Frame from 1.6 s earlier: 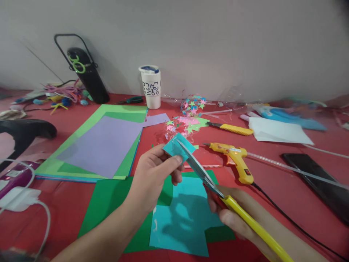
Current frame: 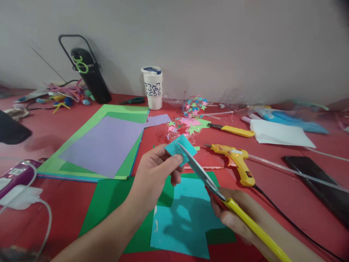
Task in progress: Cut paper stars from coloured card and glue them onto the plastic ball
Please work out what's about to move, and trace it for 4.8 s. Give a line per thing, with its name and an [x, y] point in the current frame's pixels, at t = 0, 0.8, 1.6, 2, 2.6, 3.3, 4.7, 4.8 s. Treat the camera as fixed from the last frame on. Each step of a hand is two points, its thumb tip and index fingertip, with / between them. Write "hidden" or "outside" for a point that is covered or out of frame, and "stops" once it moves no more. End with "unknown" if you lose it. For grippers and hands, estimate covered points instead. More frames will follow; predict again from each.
small turquoise card piece: [181, 149] [183, 150] [186, 155] [186, 155] [186, 156] [184, 154] [183, 152] [184, 152]
right hand: [214, 213]/[221, 221] [228, 213]/[228, 217] [232, 217]/[228, 216] [233, 215]/[229, 220] [239, 221]/[229, 220] [220, 206]/[226, 221] [210, 200]/[221, 211] [209, 200]/[220, 209]

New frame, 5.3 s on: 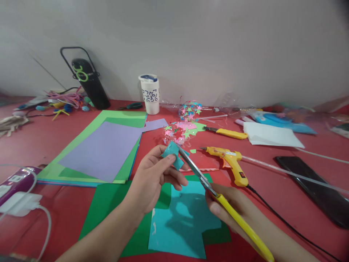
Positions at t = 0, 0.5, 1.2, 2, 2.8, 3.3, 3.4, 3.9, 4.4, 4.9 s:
small turquoise card piece: [173, 154] [170, 147] [175, 152] [177, 149] [175, 150] [175, 150] [176, 150] [175, 149] [176, 153] [179, 154]
left hand: [177, 155]/[176, 158] [175, 153]/[175, 159] [176, 157]/[172, 163] [176, 155]/[174, 163] [174, 155]/[166, 164] [174, 154]/[168, 163] [174, 154]/[168, 164] [171, 152]/[170, 152] [176, 156]/[175, 158] [181, 159]/[178, 165]
right hand: [202, 202]/[215, 211] [200, 207]/[212, 212] [206, 210]/[221, 220] [210, 201]/[221, 217] [207, 200]/[221, 215] [205, 201]/[221, 217] [205, 201]/[222, 217] [206, 202]/[220, 212] [203, 206]/[221, 213] [211, 202]/[218, 214]

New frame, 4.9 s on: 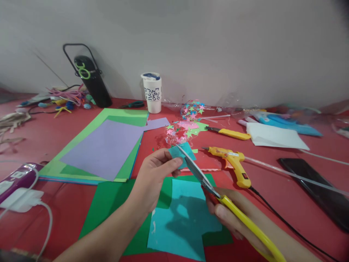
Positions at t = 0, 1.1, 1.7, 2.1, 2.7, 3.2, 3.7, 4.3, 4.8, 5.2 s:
small turquoise card piece: [182, 154] [181, 153] [179, 153] [171, 147] [170, 145] [173, 149] stops
left hand: [183, 159]/[181, 165] [184, 158]/[180, 164] [181, 156]/[178, 160] [174, 152]/[171, 154] [173, 150]/[171, 154] [173, 154]/[173, 158] [174, 153]/[174, 159] [177, 155]/[177, 159] stops
right hand: [215, 203]/[221, 215] [207, 201]/[219, 214] [209, 201]/[220, 215] [210, 201]/[222, 215] [210, 209]/[219, 215] [210, 214]/[219, 222] [210, 215]/[220, 222] [208, 207]/[224, 219] [212, 210]/[221, 225] [214, 206]/[223, 218]

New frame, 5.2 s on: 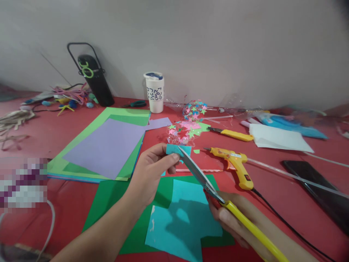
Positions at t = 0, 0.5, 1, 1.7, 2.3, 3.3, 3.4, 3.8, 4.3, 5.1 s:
right hand: [216, 206]/[225, 219] [213, 205]/[225, 217] [214, 205]/[226, 220] [215, 205]/[224, 222] [206, 203]/[222, 215] [212, 202]/[217, 217] [213, 204]/[220, 219] [219, 207]/[230, 218] [215, 203]/[226, 216] [208, 200]/[214, 222]

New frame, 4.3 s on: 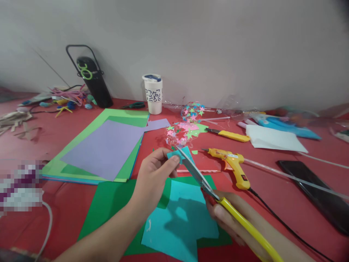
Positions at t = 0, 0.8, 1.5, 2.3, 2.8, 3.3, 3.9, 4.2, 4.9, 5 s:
small turquoise card piece: [179, 154] [181, 154] [180, 153] [173, 147] [174, 148] [176, 151] [177, 147] stops
right hand: [212, 203]/[223, 216] [206, 200]/[212, 222] [204, 200]/[218, 220] [200, 202]/[216, 212] [212, 210]/[221, 218] [213, 205]/[227, 216] [206, 204]/[221, 215] [206, 209]/[222, 219] stops

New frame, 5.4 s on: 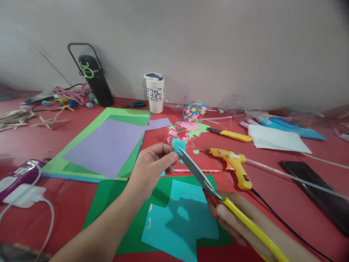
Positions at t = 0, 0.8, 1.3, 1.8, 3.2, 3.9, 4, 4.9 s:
left hand: [179, 152]/[175, 158] [178, 152]/[175, 157] [178, 152]/[175, 158] [176, 150]/[174, 156] [180, 156]/[177, 164] stops
right hand: [207, 205]/[226, 216] [212, 201]/[222, 215] [211, 202]/[225, 215] [213, 203]/[222, 219] [210, 205]/[217, 223] [214, 205]/[222, 221] [212, 204]/[219, 221] [206, 202]/[214, 222]

